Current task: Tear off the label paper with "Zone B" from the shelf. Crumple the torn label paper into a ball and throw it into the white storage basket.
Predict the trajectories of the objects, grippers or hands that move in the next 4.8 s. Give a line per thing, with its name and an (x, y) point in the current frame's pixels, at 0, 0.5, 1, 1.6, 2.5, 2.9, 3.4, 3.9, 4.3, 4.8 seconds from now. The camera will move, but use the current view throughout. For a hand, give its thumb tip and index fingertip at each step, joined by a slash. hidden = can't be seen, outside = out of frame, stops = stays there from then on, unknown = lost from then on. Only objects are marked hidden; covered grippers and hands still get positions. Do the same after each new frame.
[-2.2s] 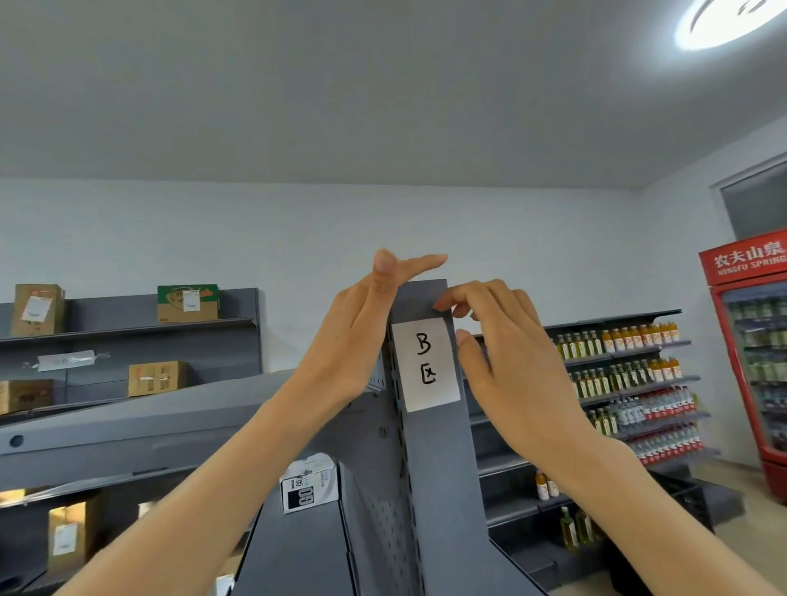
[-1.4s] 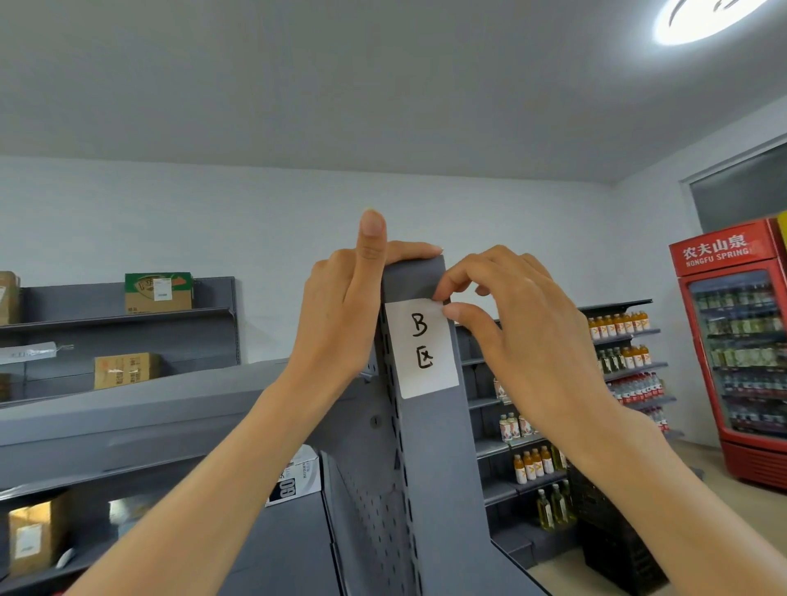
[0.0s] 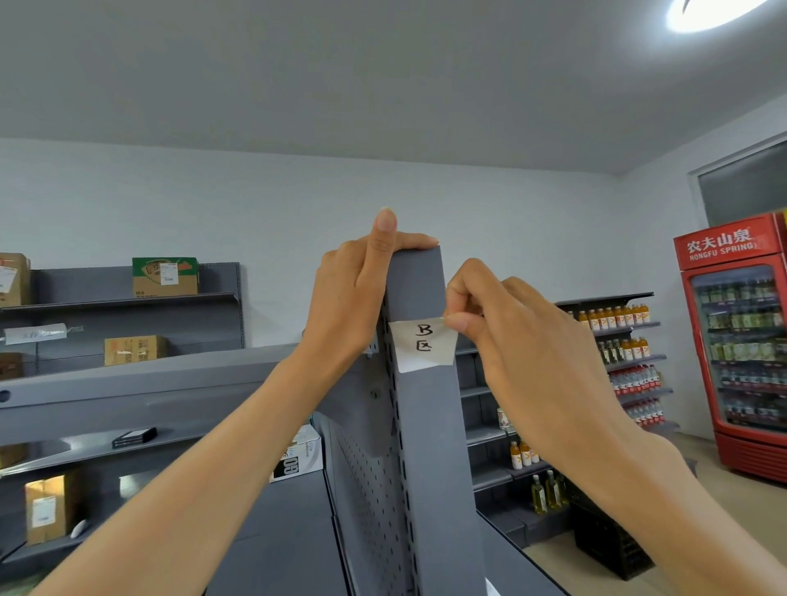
white paper label marked B区: (423, 343) (436, 356) (506, 454) outside outside outside outside outside outside outside
left hand: (378, 209)/(436, 241) (418, 220)/(444, 227) (482, 450)/(487, 435) outside/(501, 570) outside outside outside outside outside outside
right hand: (448, 312)/(459, 318) (447, 302)/(459, 303) (517, 384)/(510, 387) outside/(518, 595) outside outside outside outside outside outside

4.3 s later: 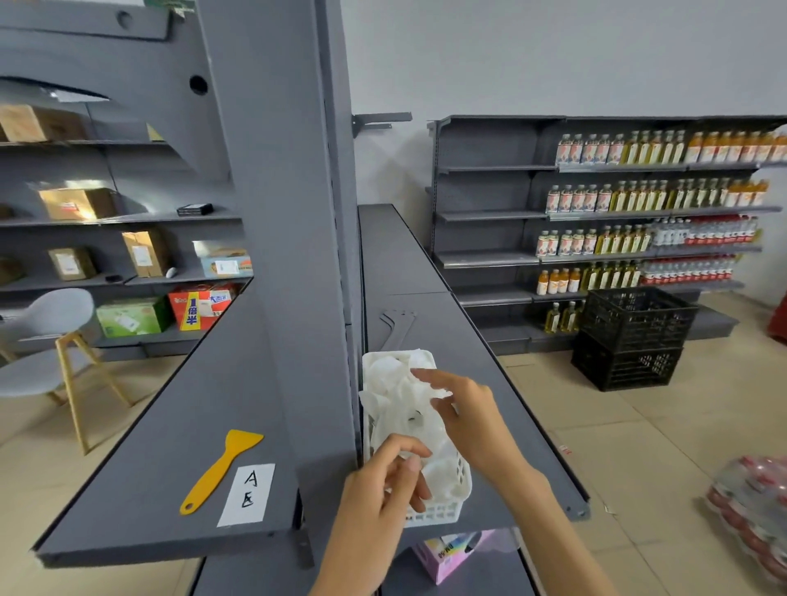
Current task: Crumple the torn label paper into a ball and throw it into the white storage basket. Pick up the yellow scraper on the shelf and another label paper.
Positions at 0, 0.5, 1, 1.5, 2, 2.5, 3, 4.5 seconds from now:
white paper label marked A区: (247, 494) (247, 494) (247, 494) (247, 494) (240, 492) (179, 493) (156, 522) (130, 536)
left hand: (417, 455)/(432, 461) (360, 459)/(383, 476) (207, 436)/(233, 444) (204, 447)/(222, 455) (221, 449)/(237, 455) (204, 456)/(198, 460) (185, 479)/(184, 485) (154, 512)/(149, 514)
right hand: (440, 400)/(415, 372) (439, 387)/(412, 385) (264, 432)/(194, 426) (277, 461)/(252, 438) (262, 481)/(258, 462) (214, 478)/(211, 463) (195, 498)/(194, 492) (156, 513)/(153, 515)

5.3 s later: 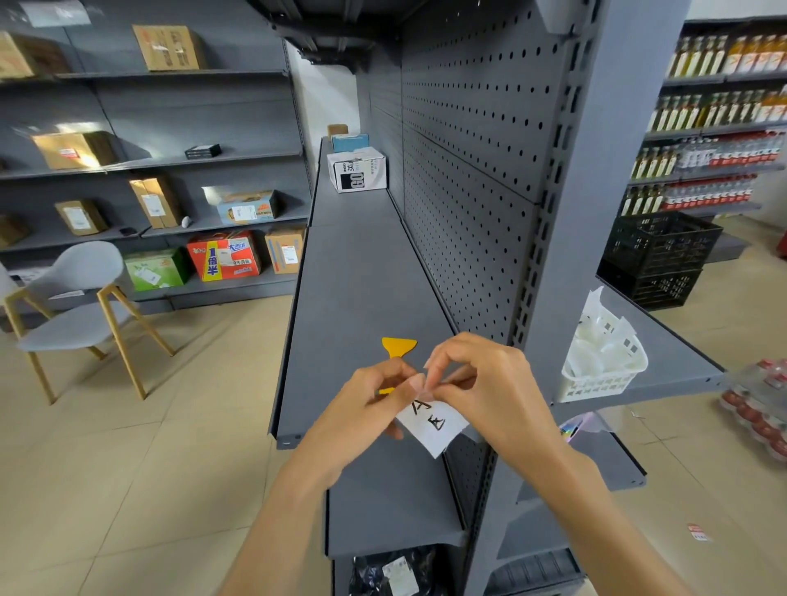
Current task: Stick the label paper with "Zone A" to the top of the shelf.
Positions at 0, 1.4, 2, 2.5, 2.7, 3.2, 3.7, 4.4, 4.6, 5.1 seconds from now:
white paper label marked A区: (432, 420) outside (777, 451) outside outside outside outside outside outside outside
white label backing paper: hidden hidden (721, 353) (670, 229) (626, 252) hidden hidden hidden hidden hidden
left hand: (424, 375)/(430, 398) (746, 390)/(733, 414) (708, 305)/(693, 321) (655, 216)/(649, 231) (611, 263)/(612, 267) (783, 216)/(767, 248) outside outside outside outside
right hand: (414, 389)/(432, 391) outside outside (777, 405)/outside (776, 365)/outside (766, 278)/outside outside outside outside outside

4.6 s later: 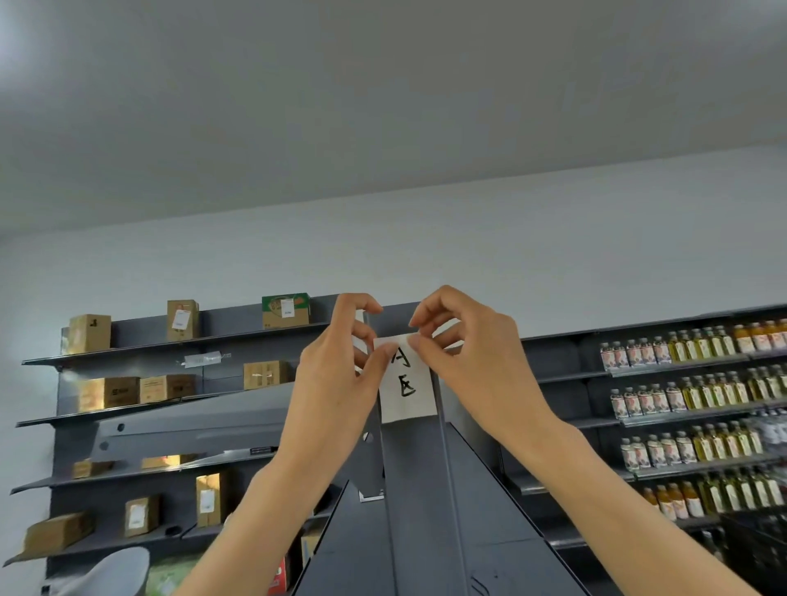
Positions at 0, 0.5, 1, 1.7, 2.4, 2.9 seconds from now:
white paper label marked A区: (406, 379) (403, 371) stops
left hand: (389, 343)/(380, 310) (395, 330)/(386, 287) (390, 334)/(387, 280) (407, 393)/(381, 317) (406, 360)/(397, 300) (378, 377)/(362, 319)
right hand: (413, 335)/(415, 327) (406, 327)/(409, 316) (402, 329)/(406, 316) (407, 392)/(418, 334) (388, 372)/(404, 304) (401, 383)/(416, 311)

